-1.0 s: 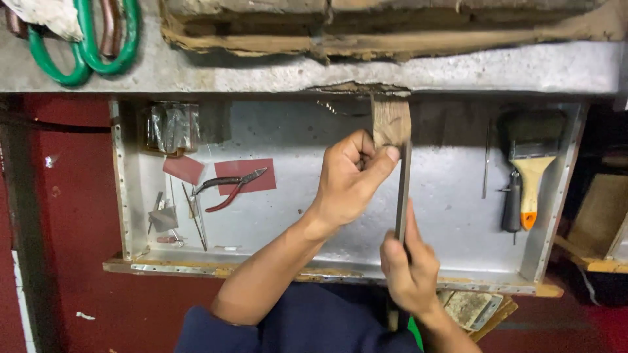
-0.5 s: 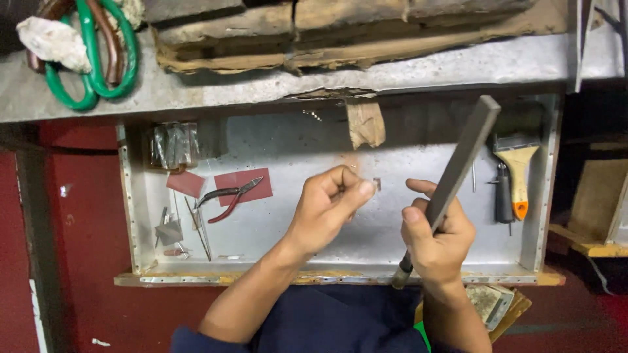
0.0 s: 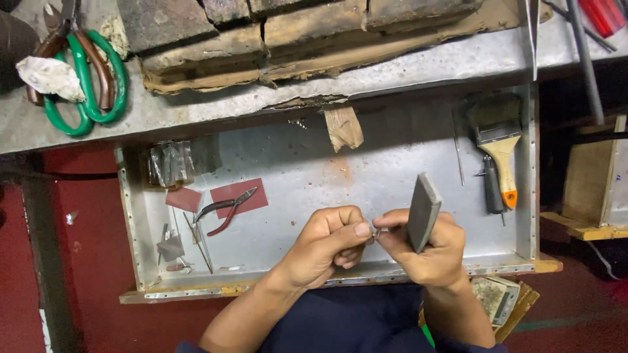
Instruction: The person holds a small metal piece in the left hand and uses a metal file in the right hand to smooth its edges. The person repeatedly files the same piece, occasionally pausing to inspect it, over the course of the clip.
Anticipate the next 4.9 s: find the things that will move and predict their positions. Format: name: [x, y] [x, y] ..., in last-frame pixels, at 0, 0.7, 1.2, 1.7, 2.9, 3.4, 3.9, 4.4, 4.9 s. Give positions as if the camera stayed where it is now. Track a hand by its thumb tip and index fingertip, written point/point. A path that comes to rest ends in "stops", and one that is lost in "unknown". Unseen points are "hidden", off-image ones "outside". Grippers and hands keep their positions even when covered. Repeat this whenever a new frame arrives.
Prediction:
flat metal file: [420, 224] [424, 211] [424, 210] [383, 218] [394, 206] [398, 206] [392, 207] [374, 193] [365, 182]
small metal piece: [377, 231] [367, 224] [372, 232] [370, 225] [341, 151] [342, 150] [343, 150] hidden hidden
left hand: [368, 226]/[357, 242] [358, 226]/[359, 227] [373, 244]/[359, 235] [369, 231]/[363, 220] [343, 154]/[331, 153] [343, 152]/[331, 153] [342, 158]/[331, 153] [348, 153]/[328, 153] [334, 152]/[326, 170]
right hand: [377, 229]/[378, 218] [389, 224]/[381, 221] [386, 229]/[382, 226] [370, 228]/[376, 221] [394, 227]/[403, 201] [398, 227]/[407, 202] [391, 227]/[397, 203] [368, 214]/[369, 191] [361, 198]/[361, 176]

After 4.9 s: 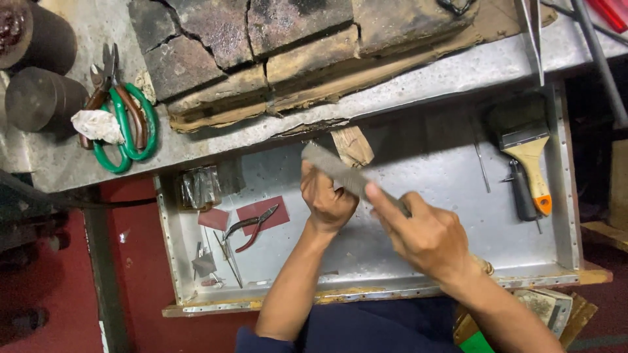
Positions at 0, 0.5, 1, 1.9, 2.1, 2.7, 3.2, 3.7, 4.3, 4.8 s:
flat metal file: [378, 197] [380, 191] [374, 188] [403, 212] [386, 201] [407, 221] [405, 223] [412, 221] [426, 208] [450, 231]
small metal piece: hidden hidden hidden hidden hidden hidden hidden hidden [349, 203] [347, 219]
left hand: [345, 169]/[339, 187] [339, 165]/[340, 185] [336, 168]/[336, 184] [347, 167]/[339, 189] [346, 168]/[340, 183] [353, 164]/[346, 175] [347, 159]/[346, 176] [341, 168]/[341, 181] [352, 203]/[343, 204] [352, 227]/[341, 202]
right hand: [376, 213]/[372, 193] [384, 203]/[369, 180] [379, 201]/[362, 180] [398, 226]/[396, 202] [383, 214]/[379, 190] [408, 236]/[393, 210] [406, 239]/[391, 218] [406, 241]/[411, 219] [423, 228]/[431, 203] [501, 198]/[519, 175]

